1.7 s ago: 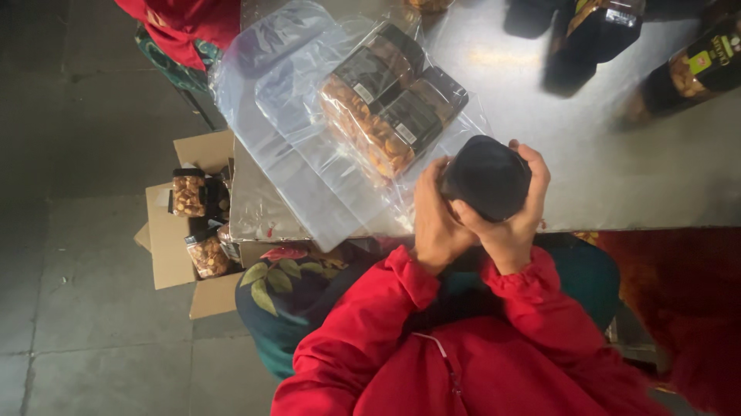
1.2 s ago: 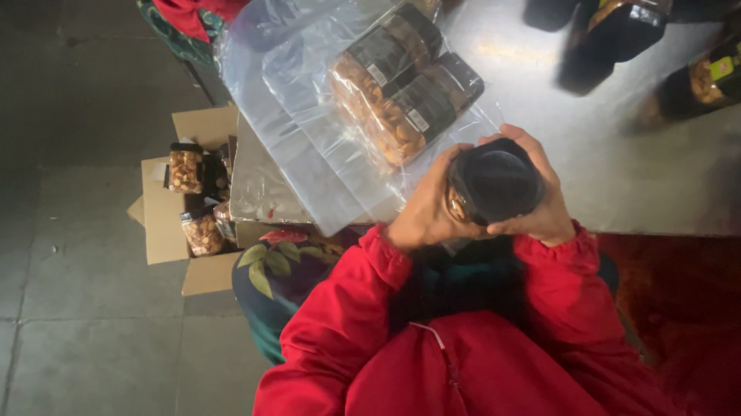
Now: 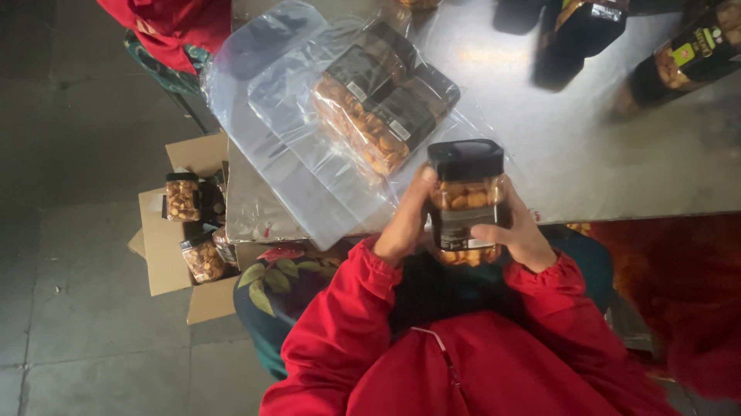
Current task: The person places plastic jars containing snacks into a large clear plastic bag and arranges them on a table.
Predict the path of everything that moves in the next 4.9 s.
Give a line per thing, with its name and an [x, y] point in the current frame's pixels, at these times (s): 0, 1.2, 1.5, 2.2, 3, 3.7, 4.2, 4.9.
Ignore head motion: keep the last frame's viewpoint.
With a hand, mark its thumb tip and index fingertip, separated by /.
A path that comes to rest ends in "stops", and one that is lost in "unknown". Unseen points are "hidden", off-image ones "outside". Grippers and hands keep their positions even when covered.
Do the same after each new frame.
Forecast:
black-lidded cracker jar: [468, 202] [544, 264] [507, 263] [469, 169] [441, 158] [604, 172] [638, 168] [732, 156]
clear bag with cracker jars: [388, 104] [391, 118] [402, 115] [400, 121] [404, 129] [550, 157] [657, 147] [657, 147]
black-lidded cracker jar: [692, 55] [692, 55] [692, 55] [692, 55] [692, 55] [692, 55] [698, 70] [714, 43]
left hand: [437, 176]/[450, 153] [449, 234]/[464, 225] [445, 233]/[455, 197] [474, 261]/[494, 234] [395, 216]/[390, 205] [392, 226]/[368, 209] [397, 225]/[370, 216] [405, 217]/[372, 197]
right hand: [474, 228]/[478, 170] [583, 274]/[547, 238] [533, 265]/[503, 236] [484, 193]/[461, 184] [544, 179]/[506, 187] [702, 139]/[692, 155] [736, 58]/outside [721, 78]/outside

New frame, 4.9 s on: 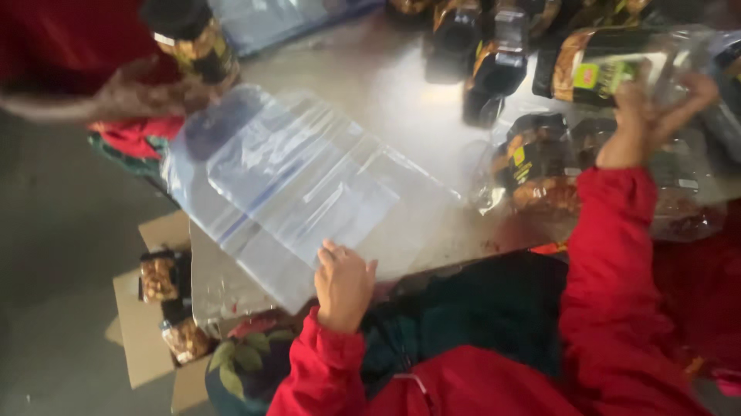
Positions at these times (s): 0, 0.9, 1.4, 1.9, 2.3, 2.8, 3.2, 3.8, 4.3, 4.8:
black-lidded cracker jar: [608, 69] [375, 220] [418, 228] [413, 228] [404, 226] [404, 225] [401, 212] [391, 231] [404, 216] [399, 204]
left hand: [374, 262]/[340, 248] [378, 252]/[308, 195] [425, 286]/[378, 194] [425, 270]/[384, 191] [404, 271]/[387, 191] [407, 272]/[384, 193] [419, 260]/[350, 200] [396, 248]/[373, 196] [412, 263]/[372, 191] [415, 228]/[349, 200]
right hand: [621, 97]/[697, 78] [409, 279]/[421, 203] [393, 260]/[381, 217] [381, 263]/[377, 216] [378, 278]/[375, 222] [383, 277]/[377, 220] [378, 256]/[384, 207] [436, 224]/[427, 189] [394, 257]/[403, 172] [374, 235]/[415, 170]

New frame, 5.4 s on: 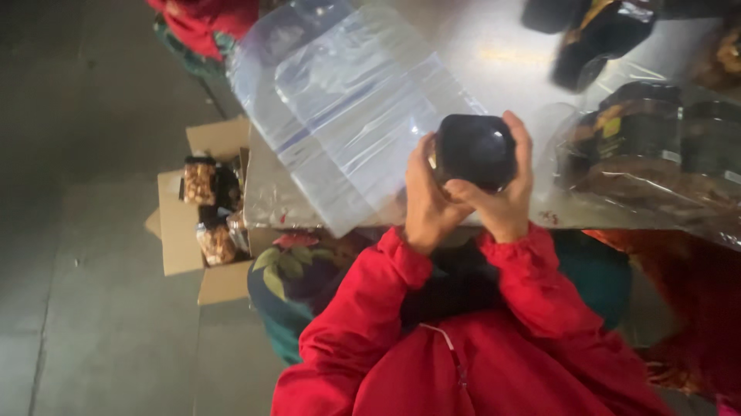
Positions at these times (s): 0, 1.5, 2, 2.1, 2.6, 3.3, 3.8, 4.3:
black-lidded cracker jar: [474, 156] [438, 155] [461, 141] [458, 154] [466, 168] [467, 158] [462, 161] [464, 169]
right hand: [447, 186]/[502, 116] [425, 180]/[443, 135] [443, 178]/[490, 97] [460, 203]/[486, 108] [461, 214]/[470, 130] [470, 191]/[490, 119] [474, 189]/[489, 96] [462, 199]/[462, 120]

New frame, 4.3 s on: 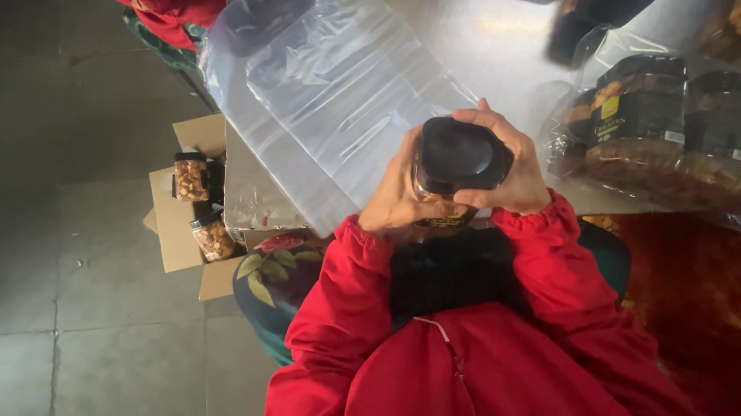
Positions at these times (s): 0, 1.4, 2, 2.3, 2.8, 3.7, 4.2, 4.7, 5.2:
black-lidded cracker jar: [460, 165] [429, 160] [450, 163] [465, 176] [463, 181] [418, 154] [485, 140] [570, 128] [467, 138]
left hand: [457, 211]/[443, 121] [369, 133]/[404, 115] [459, 206]/[419, 113] [471, 225]/[441, 129] [455, 229]/[451, 142] [438, 177]/[413, 130] [435, 219]/[414, 172] [391, 209]/[395, 185] [415, 227]/[402, 215]
right hand: [458, 196]/[457, 116] [441, 211]/[457, 141] [465, 207]/[480, 126] [454, 222]/[476, 121] [455, 223]/[467, 139] [434, 206]/[470, 140] [473, 179]/[511, 116] [548, 166]/[593, 113] [457, 176]/[484, 120]

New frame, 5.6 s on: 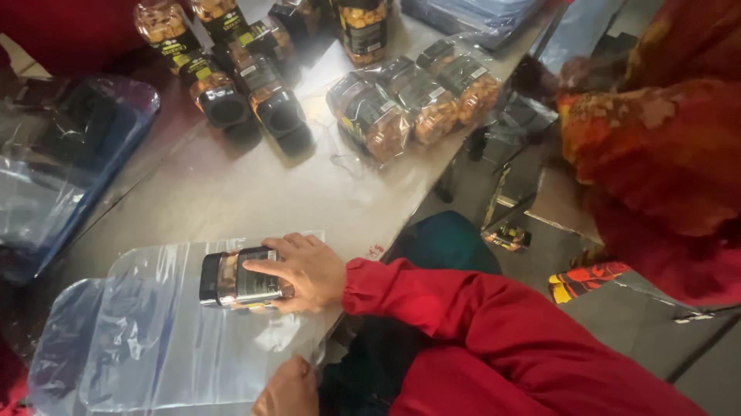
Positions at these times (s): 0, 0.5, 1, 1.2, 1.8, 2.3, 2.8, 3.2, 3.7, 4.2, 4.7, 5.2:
black-lidded cracker jar: [249, 278] [260, 276] [286, 329] [294, 321] [286, 271] [246, 300] [213, 314] [204, 305] [171, 320] stops
clear plastic bag: [191, 329] [191, 329] [191, 329] [191, 329] [203, 326] [222, 323] [191, 334] [185, 339] [162, 342] [209, 302] [210, 309] [207, 311]
clear bag with three dark snack jars: hidden hidden hidden hidden hidden hidden hidden [302, 156] [302, 156] [302, 156] [302, 165] [297, 177]
left hand: [310, 371]/[301, 375] [308, 354]/[300, 325] [293, 354]/[279, 338] [259, 367]/[230, 333] [330, 339]/[314, 304] [350, 336]/[333, 296] [342, 342]/[323, 297] [342, 346]/[320, 298] [332, 339]/[291, 303] [318, 335]/[294, 300] stops
right hand: [273, 307]/[246, 264] [290, 295]/[269, 242] [328, 346]/[308, 286] [335, 341]/[302, 297] [320, 283]/[311, 264] [280, 314]/[271, 251] [277, 340]/[265, 306] [251, 294]/[243, 274] [269, 325]/[253, 309] [261, 230]/[244, 205] [247, 243]/[244, 232] [285, 273]/[279, 263]

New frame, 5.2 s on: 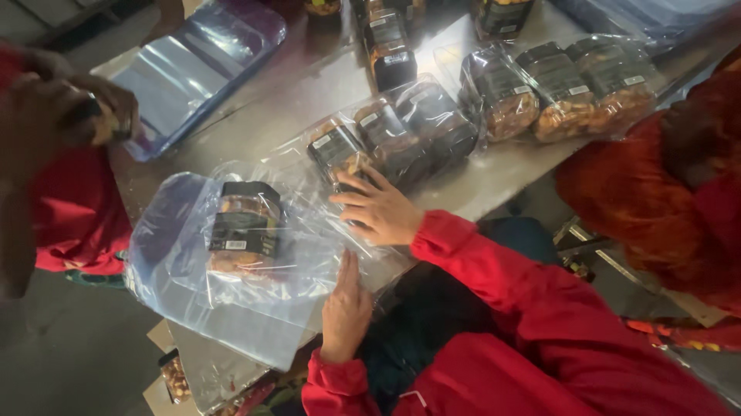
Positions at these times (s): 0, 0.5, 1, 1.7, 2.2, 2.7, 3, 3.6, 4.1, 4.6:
clear bag with cracker jars: [556, 90] [558, 83] [506, 34] stops
clear plastic bag: [278, 237] [271, 247] [282, 248] [283, 246] [283, 247] [297, 247] [290, 241] [284, 247] [294, 237] [286, 231]
clear bag with three dark snack jars: [388, 141] [385, 152] [385, 152] [410, 157] [454, 166] [505, 172] [536, 133] [475, 137] [457, 141] [457, 141]
black-lidded snack jar with barcode label: [389, 52] [389, 52] [389, 52] [389, 52] [389, 52] [389, 52] [389, 52] [389, 52] [389, 43] [373, 136]
left hand: [361, 289]/[350, 252] [355, 293]/[345, 254] [359, 293]/[356, 267] [368, 299]/[358, 261] [366, 298]/[356, 261] [367, 295]/[358, 256] [363, 292]/[355, 256] [369, 285]/[354, 250] [379, 283]/[362, 249] [377, 280]/[360, 245]
right hand: [352, 226]/[351, 215] [512, 127]/[599, 78] [497, 80]/[547, 23] [329, 184]/[332, 140] [384, 205]/[384, 152] [422, 214]/[427, 159] [450, 172]/[457, 130] [476, 64]/[478, 68] [377, 91]/[388, 38] [378, 166]/[384, 130]

